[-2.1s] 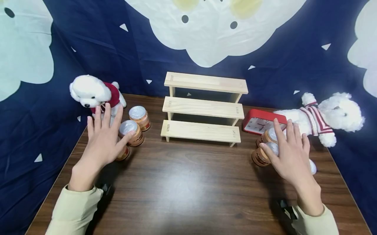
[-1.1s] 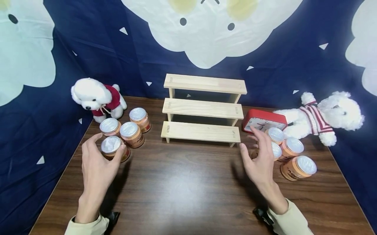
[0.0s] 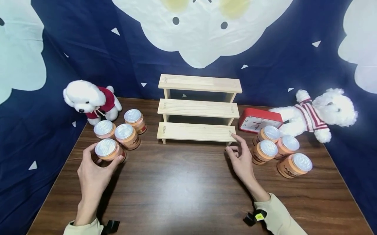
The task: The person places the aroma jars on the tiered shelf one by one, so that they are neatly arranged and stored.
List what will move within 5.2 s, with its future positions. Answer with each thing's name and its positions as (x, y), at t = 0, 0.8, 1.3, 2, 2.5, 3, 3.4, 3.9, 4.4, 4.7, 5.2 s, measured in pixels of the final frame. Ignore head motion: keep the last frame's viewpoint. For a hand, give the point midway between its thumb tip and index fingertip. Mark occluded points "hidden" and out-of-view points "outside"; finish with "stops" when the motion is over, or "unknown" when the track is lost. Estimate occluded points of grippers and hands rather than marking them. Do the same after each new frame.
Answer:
orange aroma jar with silver lid: (110, 152) (102, 151) (104, 147) (151, 134) (177, 128) (195, 117) (207, 105) (215, 91) (215, 79) (210, 77) (211, 75)
left hand: (104, 151) (94, 149) (98, 144) (147, 131) (175, 125) (193, 114) (205, 101) (213, 87) (212, 76) (206, 74) (205, 71)

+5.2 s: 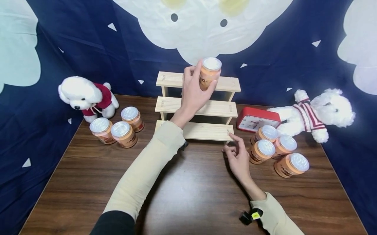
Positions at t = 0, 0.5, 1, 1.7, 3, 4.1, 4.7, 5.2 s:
orange aroma jar with silver lid: (210, 73) (215, 72) (217, 71) (227, 72) stops
left hand: (204, 69) (205, 79) (205, 77) (217, 80) (206, 83) (194, 101) (179, 111) (159, 113)

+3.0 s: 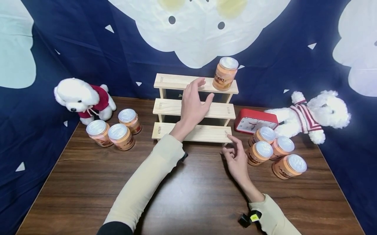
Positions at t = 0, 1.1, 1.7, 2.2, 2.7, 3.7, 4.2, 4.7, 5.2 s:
left hand: (204, 85) (192, 102) (177, 112) (157, 115) (136, 115) (102, 117) (95, 120) (95, 122) (92, 127)

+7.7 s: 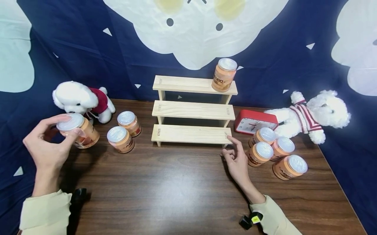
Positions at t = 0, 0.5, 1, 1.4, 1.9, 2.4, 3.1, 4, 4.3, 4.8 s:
orange aroma jar with silver lid: (78, 131) (82, 129) (94, 128) (108, 122) (141, 115) (162, 108) (181, 90) (192, 78) stops
left hand: (68, 123) (69, 119) (84, 120) (99, 114) (135, 107) (157, 99) (178, 80) (190, 67) (190, 68) (184, 76)

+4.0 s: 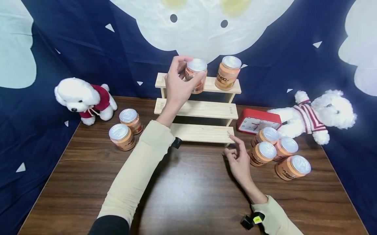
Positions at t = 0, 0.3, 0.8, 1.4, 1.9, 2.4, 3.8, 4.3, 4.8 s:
left hand: (194, 65) (193, 66) (187, 74) (190, 78) (190, 77) (189, 78) (176, 85) (168, 103) (156, 113)

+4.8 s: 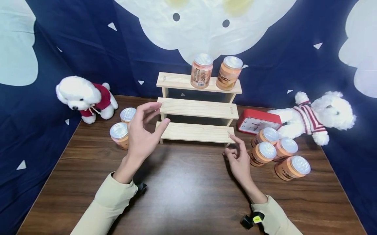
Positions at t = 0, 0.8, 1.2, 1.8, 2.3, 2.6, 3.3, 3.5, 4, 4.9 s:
orange aroma jar with silver lid: (121, 136) (121, 136) (121, 136) (124, 136) (123, 136) (123, 135) (124, 137) (125, 138) (125, 135) (132, 125)
left hand: (158, 112) (128, 122) (123, 120) (118, 126) (116, 131) (114, 133) (116, 134) (117, 134) (117, 129) (124, 118)

